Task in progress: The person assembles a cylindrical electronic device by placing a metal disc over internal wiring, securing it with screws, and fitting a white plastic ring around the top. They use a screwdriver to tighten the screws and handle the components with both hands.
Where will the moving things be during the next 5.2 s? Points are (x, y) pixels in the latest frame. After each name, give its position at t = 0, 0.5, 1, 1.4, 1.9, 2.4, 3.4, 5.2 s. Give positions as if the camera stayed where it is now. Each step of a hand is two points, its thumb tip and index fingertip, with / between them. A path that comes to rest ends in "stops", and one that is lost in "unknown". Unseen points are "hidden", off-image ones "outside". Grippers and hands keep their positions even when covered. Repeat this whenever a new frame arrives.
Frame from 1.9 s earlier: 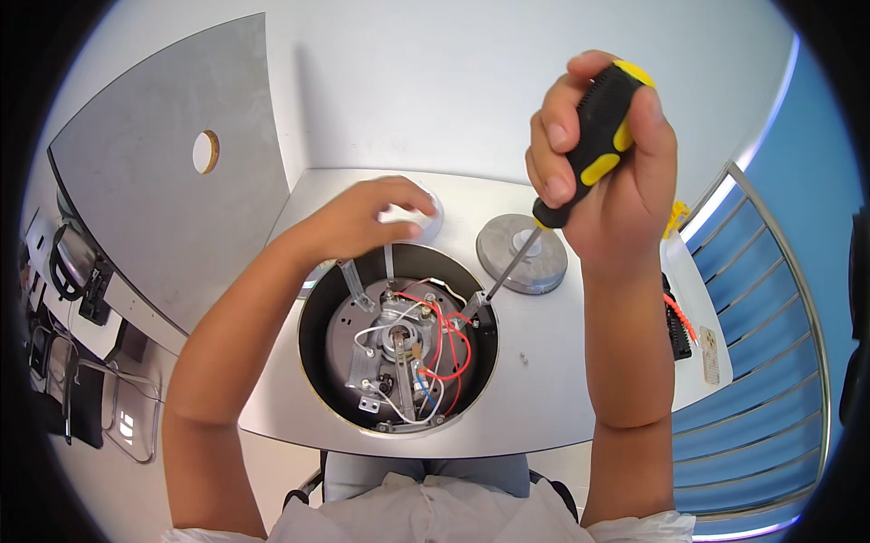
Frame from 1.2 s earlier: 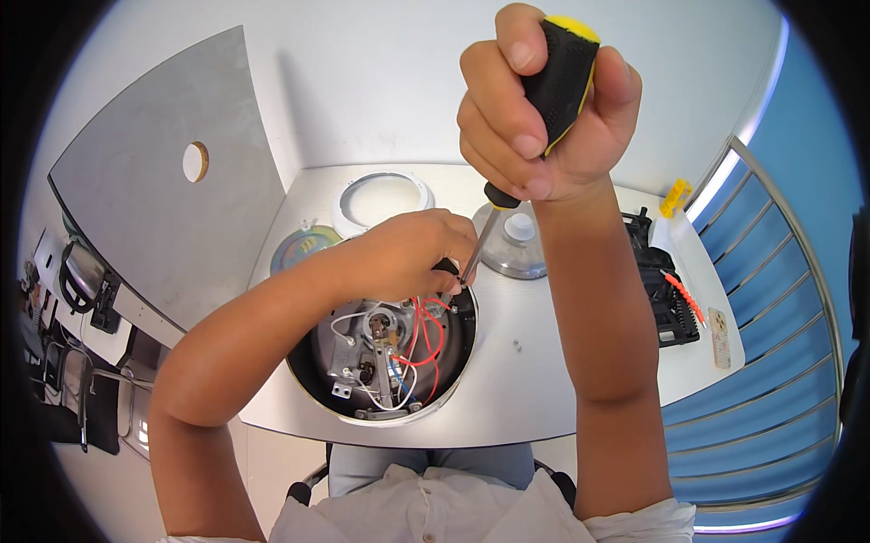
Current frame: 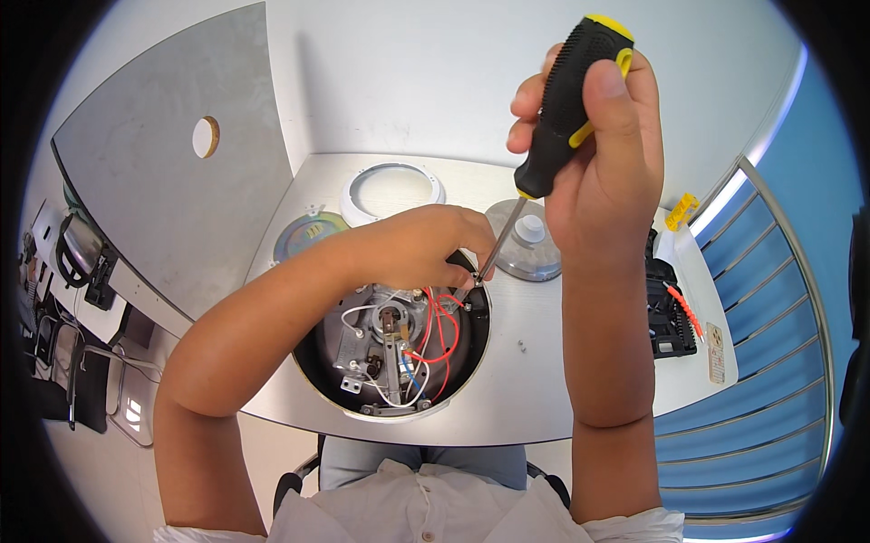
black and yellow screwdriver: (557, 136) (562, 137) (618, 137) (751, 283) (737, 288) (728, 276) (765, 384) hidden
small metal screw: (478, 278) (477, 279) (480, 269) (463, 232) (439, 179) hidden hidden hidden
left hand: (464, 290)/(479, 280) (466, 291)/(477, 281) (482, 280)/(491, 265) (522, 245)/(537, 242) (500, 192)/(513, 176) (537, 296)/(537, 293) (530, 228)/(517, 207) (238, 271)/(238, 244)
right hand: (629, 58)/(569, 47) (641, 70)/(565, 32) (716, 94)/(646, 6) (820, 311)/(820, 272) (788, 306)/(786, 270) (787, 302)/(787, 262) (792, 415)/(794, 393) unknown

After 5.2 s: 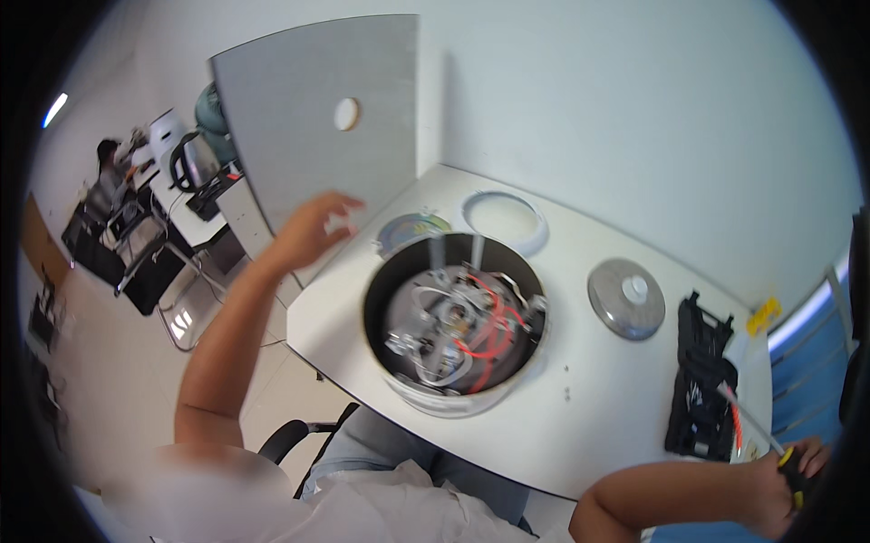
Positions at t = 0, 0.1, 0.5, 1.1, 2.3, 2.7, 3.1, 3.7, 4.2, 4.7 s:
black and yellow screwdriver: hidden (775, 460) (709, 485) (695, 486) (659, 387) (646, 388) (640, 388) (632, 361) stops
iridescent metal disc with white feet: (412, 235) (412, 235) (437, 248) (396, 244) (350, 231) (364, 187) (419, 225) (425, 260) (322, 243) (300, 247)
left hand: (348, 230)/(357, 209) (354, 266)/(358, 247) (387, 262)/(390, 246) (339, 263)/(347, 241) (305, 207)/(306, 187) (268, 175)/(259, 147) (298, 207)/(282, 163) (309, 220)/(308, 187) (303, 222)/(347, 200) (305, 229)/(362, 219)

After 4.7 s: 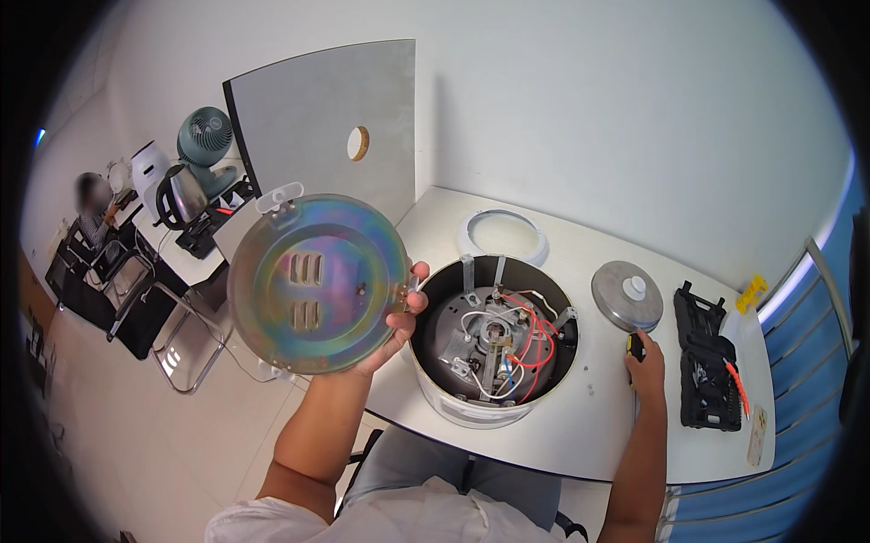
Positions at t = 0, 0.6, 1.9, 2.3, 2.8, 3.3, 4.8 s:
black and yellow screwdriver: (636, 352) (634, 351) (618, 348) stops
iridescent metal disc with white feet: (319, 284) (340, 268) (512, 280) (514, 261) (528, 248) (658, 263) (654, 350)
white plastic ring: (503, 239) (503, 239) (503, 239) (503, 239) (503, 239) (503, 239) (431, 145)
left hand: (338, 266)/(398, 252) (334, 242)/(371, 209) (473, 197)/(494, 193) (466, 186)/(487, 176) (468, 186)/(499, 162) (455, 222)/(466, 202) (419, 229)/(417, 215)
right hand: (627, 360)/(640, 331) (625, 357)/(638, 330) (599, 282)/(609, 247) (587, 238)/(599, 218) (609, 231)/(617, 219) (706, 246)/(689, 234) (672, 343)/(653, 341)

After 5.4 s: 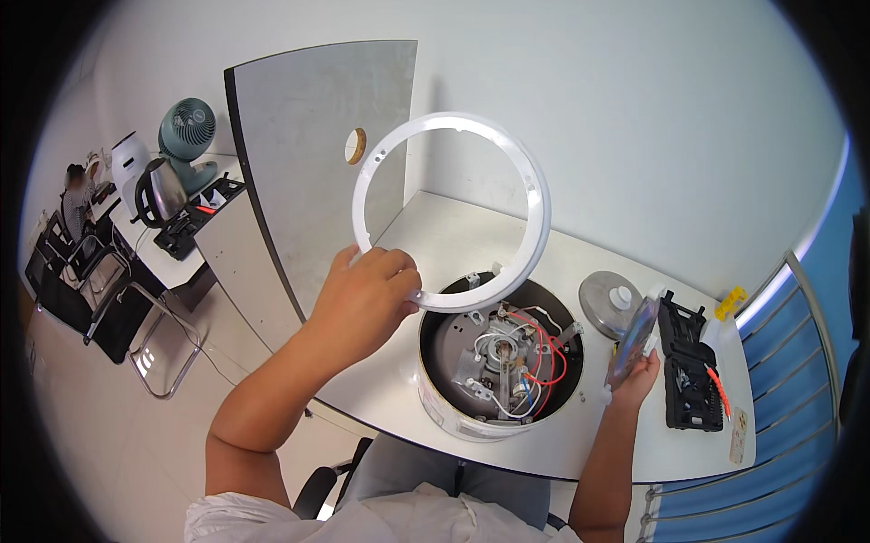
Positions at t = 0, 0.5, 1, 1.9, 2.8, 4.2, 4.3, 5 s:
iridescent metal disc with white feet: (635, 339) (634, 342) (631, 341) (630, 346) (629, 356) (513, 327) (513, 328) (497, 342)
white plastic ring: (451, 212) (463, 240) (478, 265) (467, 229) (440, 241) stops
left hand: (406, 306)/(408, 293) (418, 328)/(425, 310) (437, 334)/(437, 306) (454, 256)/(453, 241) (430, 269)/(435, 255) (438, 301)/(469, 275) (439, 305)/(469, 277) (433, 280)/(473, 276)
right hand: (654, 348)/(638, 339) (655, 350)/(642, 332) (654, 349)/(642, 329) (655, 345)/(639, 331) (653, 349)/(636, 336) (577, 274)/(564, 265) (577, 274)/(564, 265) (574, 315)/(578, 304)

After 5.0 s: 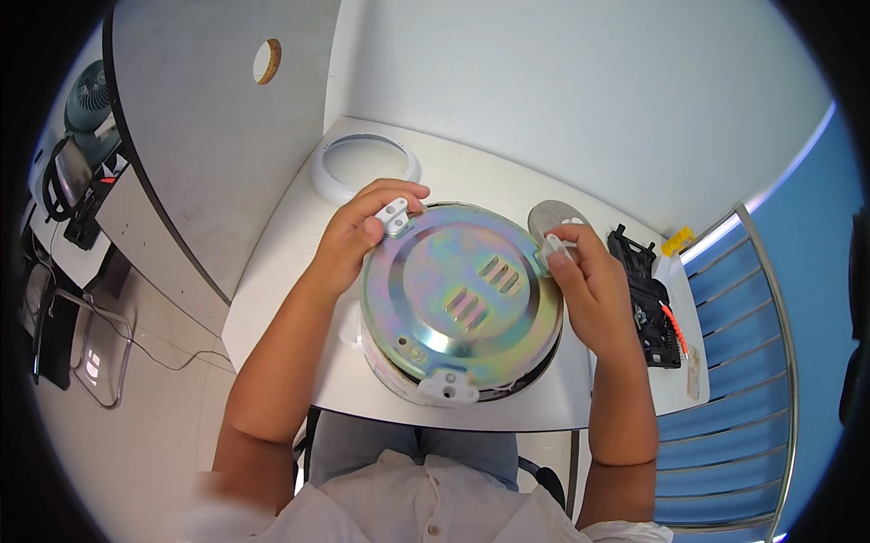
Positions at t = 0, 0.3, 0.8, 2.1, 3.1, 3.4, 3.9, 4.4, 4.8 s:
iridescent metal disc with white feet: (461, 293) (462, 298) (466, 299) (471, 285) (463, 285) (460, 278) (473, 276) (465, 286) (488, 286)
left hand: (374, 221)/(420, 210) (388, 225)/(429, 215) (401, 225)/(431, 212) (406, 202)/(433, 191) (403, 204)/(416, 189) (402, 196)/(414, 184) (416, 192)/(421, 180) (409, 212)/(401, 176) (478, 386)/(463, 353)
right hand: (552, 256)/(552, 242) (550, 272)/(552, 252) (550, 270)/(548, 256) (560, 262)/(557, 247) (553, 284)/(533, 239) (548, 278)/(535, 240) (565, 273)/(551, 240) (552, 279)/(537, 243) (551, 276)/(531, 240)

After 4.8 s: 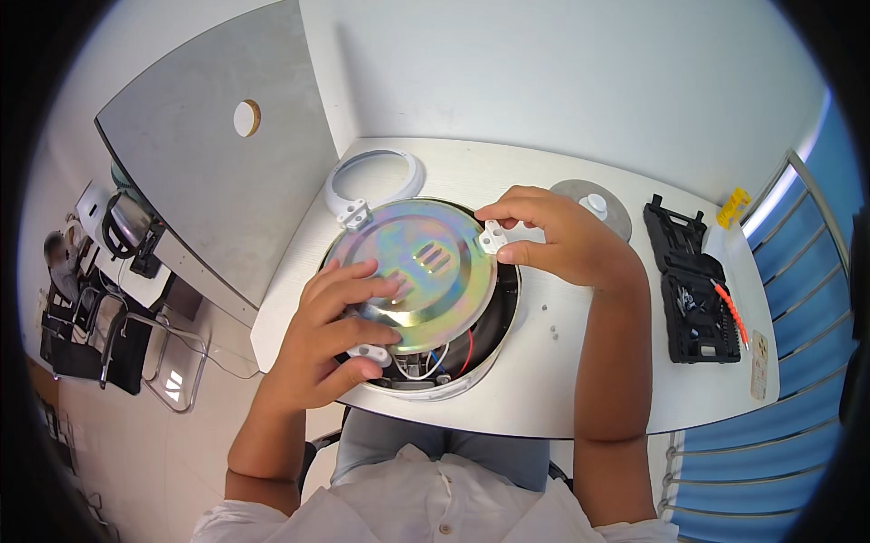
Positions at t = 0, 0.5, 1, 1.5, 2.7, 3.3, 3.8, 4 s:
left hand: (388, 371)/(390, 341) (392, 374)/(392, 345) (393, 378)/(392, 355) (384, 367)/(384, 345) (376, 372)/(372, 355) (376, 357)/(367, 356) (378, 362)/(375, 363) (362, 353)/(360, 355)
right hand: (505, 258)/(484, 222) (512, 260)/(490, 224) (516, 266)/(492, 232) (524, 267)/(492, 227) (402, 383)/(412, 350) (403, 376)/(406, 371) (381, 382)/(406, 367) (402, 378)/(413, 365)

